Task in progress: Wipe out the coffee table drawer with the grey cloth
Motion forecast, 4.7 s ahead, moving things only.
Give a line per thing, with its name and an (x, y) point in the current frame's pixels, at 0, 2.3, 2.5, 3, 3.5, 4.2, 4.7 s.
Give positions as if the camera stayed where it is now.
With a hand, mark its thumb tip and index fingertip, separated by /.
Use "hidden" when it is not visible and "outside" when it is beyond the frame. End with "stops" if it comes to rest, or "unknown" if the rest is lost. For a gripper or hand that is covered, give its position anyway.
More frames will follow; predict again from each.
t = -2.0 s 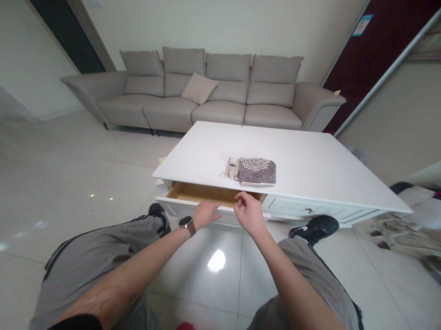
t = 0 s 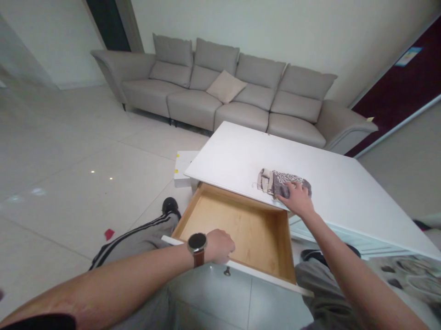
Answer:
grey patterned cloth: (285, 185) (253, 213) (275, 221) (251, 213) (209, 197) (276, 222) (273, 251)
left hand: (227, 257)/(226, 258) (223, 283)/(234, 263) stops
right hand: (277, 196)/(283, 185) (254, 219)/(248, 214) (275, 225)/(269, 221) (250, 217)/(246, 212) (207, 198)/(205, 197) (272, 229)/(271, 220) (271, 262)/(269, 249)

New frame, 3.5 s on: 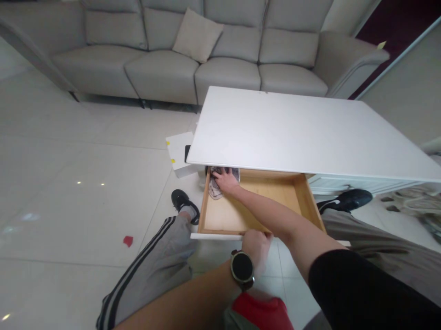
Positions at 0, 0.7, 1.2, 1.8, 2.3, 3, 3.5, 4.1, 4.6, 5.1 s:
grey patterned cloth: (221, 180) (294, 187) (297, 213) (262, 183) (223, 184) (279, 193) (278, 190) (277, 187) stops
right hand: (219, 181)/(216, 181) (292, 194)/(288, 186) (297, 223)/(291, 213) (256, 190)/(261, 182) (220, 196)/(217, 188) (277, 203)/(278, 188) unknown

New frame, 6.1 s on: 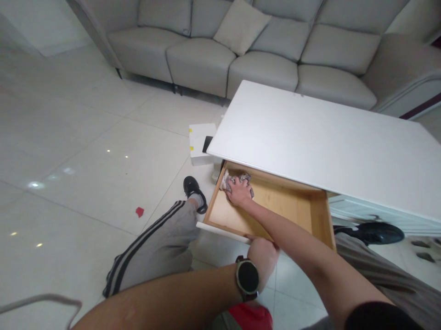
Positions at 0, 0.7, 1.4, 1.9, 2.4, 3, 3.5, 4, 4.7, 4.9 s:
grey patterned cloth: (237, 184) (298, 202) (287, 220) (240, 198) (290, 210) (288, 228) (256, 214) (230, 203) (253, 193) (280, 200)
left hand: (270, 254)/(272, 251) (267, 251)/(270, 246) (267, 251)/(270, 243) (269, 250)/(272, 251) (267, 250)/(271, 242) (268, 251)/(271, 243) (267, 250)/(271, 242) (268, 252)/(269, 247) (270, 252)/(271, 241) (269, 251)/(271, 241)
right hand: (225, 192)/(227, 183) (289, 207)/(293, 196) (278, 224)/(284, 209) (231, 206)/(238, 188) (286, 228)/(286, 198) (307, 250)/(288, 218) (267, 235)/(255, 203) (221, 215)/(224, 194) (258, 198)/(250, 188) (285, 208)/(281, 194)

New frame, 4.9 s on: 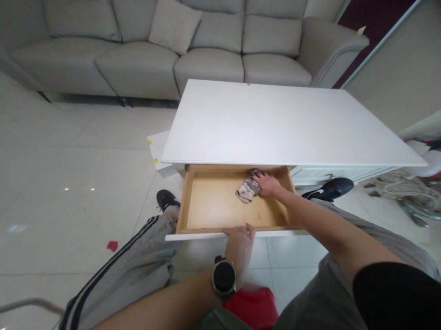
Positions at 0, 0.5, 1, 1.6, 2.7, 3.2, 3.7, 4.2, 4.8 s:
grey patterned cloth: (252, 185) (256, 187) (201, 187) (218, 192) (256, 188) (200, 196) (240, 195) (267, 202) (214, 195)
right hand: (258, 191)/(252, 179) (260, 197)/(255, 182) (205, 190)/(196, 186) (222, 194)/(214, 187) (249, 195)/(256, 184) (204, 197)/(196, 196) (245, 200)/(238, 194) (261, 210)/(264, 198) (208, 201)/(214, 190)

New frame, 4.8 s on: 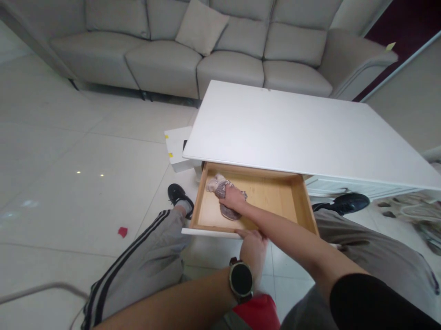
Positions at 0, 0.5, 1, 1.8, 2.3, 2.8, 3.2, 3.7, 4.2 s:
grey patterned cloth: (226, 195) hidden hidden (215, 203) (264, 187) (262, 183) (216, 182) (267, 185) (283, 186)

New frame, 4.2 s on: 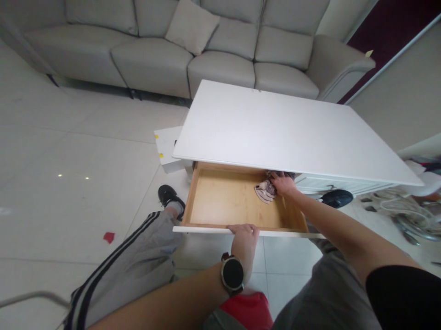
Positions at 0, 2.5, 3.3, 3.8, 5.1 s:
grey patterned cloth: (273, 184) hidden (264, 188) (264, 186) (206, 188)

